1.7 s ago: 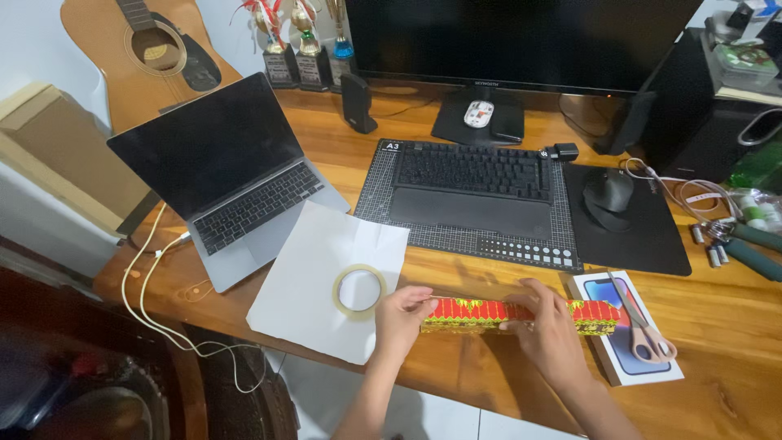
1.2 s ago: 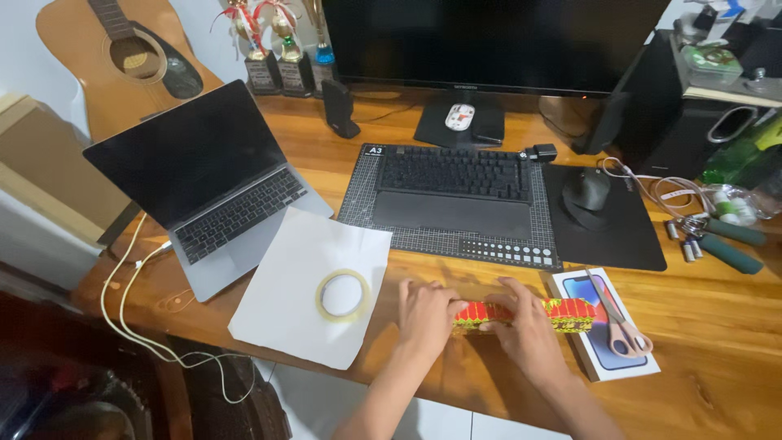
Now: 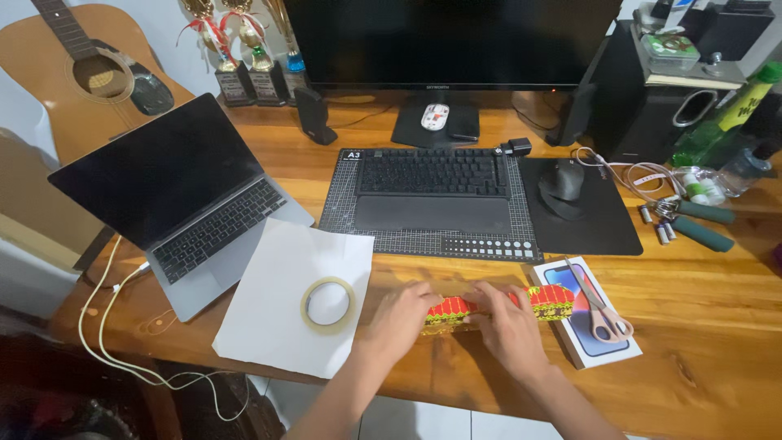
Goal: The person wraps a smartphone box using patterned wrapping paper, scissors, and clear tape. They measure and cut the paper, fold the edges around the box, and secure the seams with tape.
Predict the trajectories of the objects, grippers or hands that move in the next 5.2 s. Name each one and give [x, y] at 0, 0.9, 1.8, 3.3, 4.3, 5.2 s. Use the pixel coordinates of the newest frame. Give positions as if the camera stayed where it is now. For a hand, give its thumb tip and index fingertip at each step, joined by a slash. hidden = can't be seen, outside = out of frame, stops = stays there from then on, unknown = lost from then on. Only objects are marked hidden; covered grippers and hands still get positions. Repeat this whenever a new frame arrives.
red and yellow patterned paper package: [479, 310] [476, 312] [466, 311] [457, 306] stops
left hand: [424, 308]/[439, 298] [446, 312]/[449, 299] [447, 315]/[450, 300] [440, 316]/[434, 279] [439, 316]/[443, 295] [438, 316]/[440, 300]
right hand: [474, 317]/[478, 284] [466, 318]/[479, 285] [471, 306]/[492, 274] [456, 287]/[466, 289] [462, 287]/[455, 300] [447, 302]/[459, 309]

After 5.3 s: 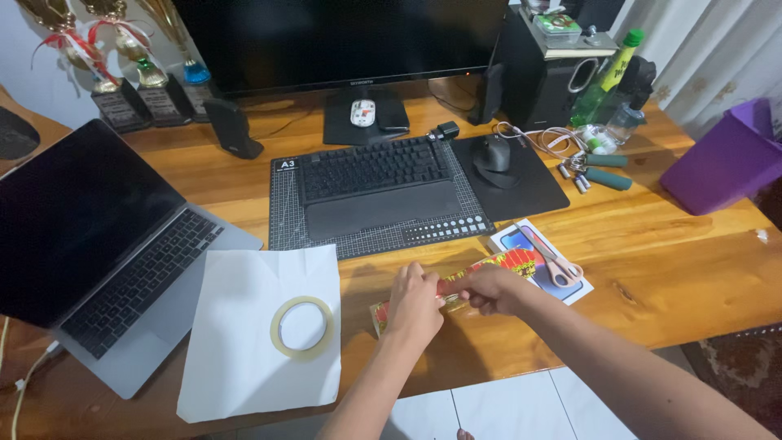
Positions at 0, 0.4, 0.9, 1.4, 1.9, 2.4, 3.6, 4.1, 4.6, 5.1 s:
red and yellow patterned paper package: [455, 291] [455, 292] [457, 291] [456, 291] [465, 289] [472, 293] [457, 288] [452, 297] [449, 299] [447, 305]
left hand: [437, 304]/[433, 287] [439, 304]/[434, 287] [438, 305]/[438, 287] [439, 306]/[437, 284] [443, 310]/[453, 291] [448, 315]/[432, 290] [437, 333]/[427, 312] [424, 353]/[423, 334] [422, 352]/[421, 336] [407, 363]/[396, 354]
right hand: [439, 288]/[453, 295] [442, 288]/[446, 296] [445, 289]/[450, 298] [452, 310]/[468, 323] [481, 305]/[465, 275] [478, 305]/[473, 282] [484, 297]/[481, 284] [490, 321]/[476, 299] [463, 347]/[448, 315] [485, 322]/[470, 306]

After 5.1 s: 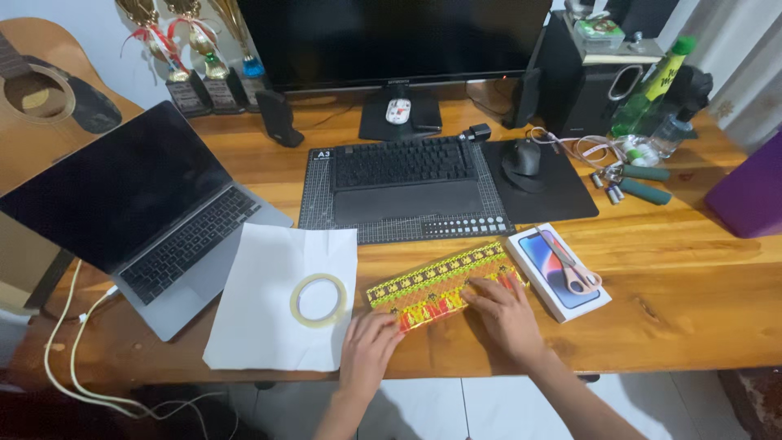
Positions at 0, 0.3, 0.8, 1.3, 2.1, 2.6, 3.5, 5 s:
roll of clear tape: [318, 299] [318, 299] [318, 299] [318, 299] [318, 297] [376, 246] [435, 238] [444, 275]
left hand: [400, 336]/[391, 326] [386, 330]/[368, 320] [388, 338]/[371, 320] [437, 322]/[432, 286] [320, 323]/[322, 317] [383, 272]/[378, 265] [441, 267]/[439, 254] [464, 290]/[446, 236]
right hand: [480, 309]/[467, 292] [463, 322]/[454, 304] [471, 325]/[454, 306] [549, 295]/[547, 287] [440, 286]/[433, 275] [400, 269]/[402, 227] [482, 213]/[465, 210] [481, 234]/[478, 236]

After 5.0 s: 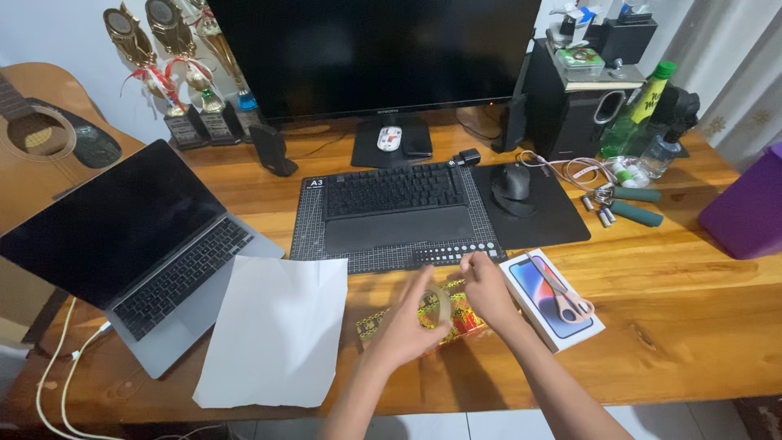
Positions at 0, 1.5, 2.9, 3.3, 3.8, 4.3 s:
pink-handled scissors: [562, 292] [556, 289] [538, 320] [514, 299] [502, 298] [507, 306]
left hand: [446, 327]/[429, 270] [460, 316]/[463, 261] [453, 314]/[465, 259] [449, 316]/[467, 260] stops
right hand: [466, 266]/[463, 268] [563, 303]/[565, 295] [545, 338]/[544, 311] [534, 326]/[519, 297] [525, 321]/[508, 300] [531, 326]/[509, 306]

